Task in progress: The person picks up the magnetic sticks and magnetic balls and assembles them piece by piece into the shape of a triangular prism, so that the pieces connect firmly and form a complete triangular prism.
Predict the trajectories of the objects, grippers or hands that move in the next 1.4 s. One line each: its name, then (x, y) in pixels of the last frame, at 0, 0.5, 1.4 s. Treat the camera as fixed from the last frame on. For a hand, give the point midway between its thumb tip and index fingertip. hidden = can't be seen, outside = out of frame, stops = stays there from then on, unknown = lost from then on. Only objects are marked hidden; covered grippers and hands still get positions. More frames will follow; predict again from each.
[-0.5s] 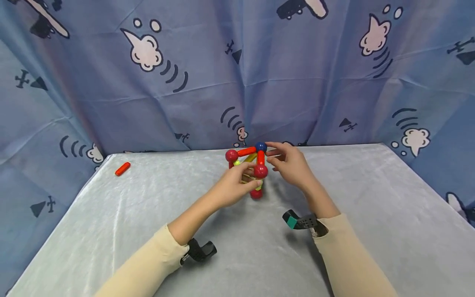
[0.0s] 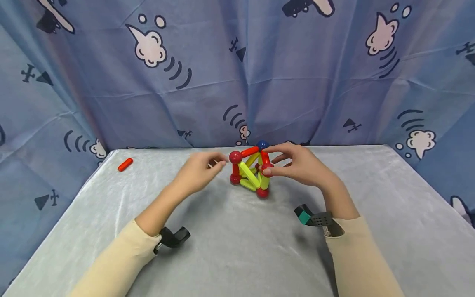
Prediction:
red magnetic stick: (125, 164) (150, 156) (203, 138)
left hand: (234, 163) (146, 152) (216, 141)

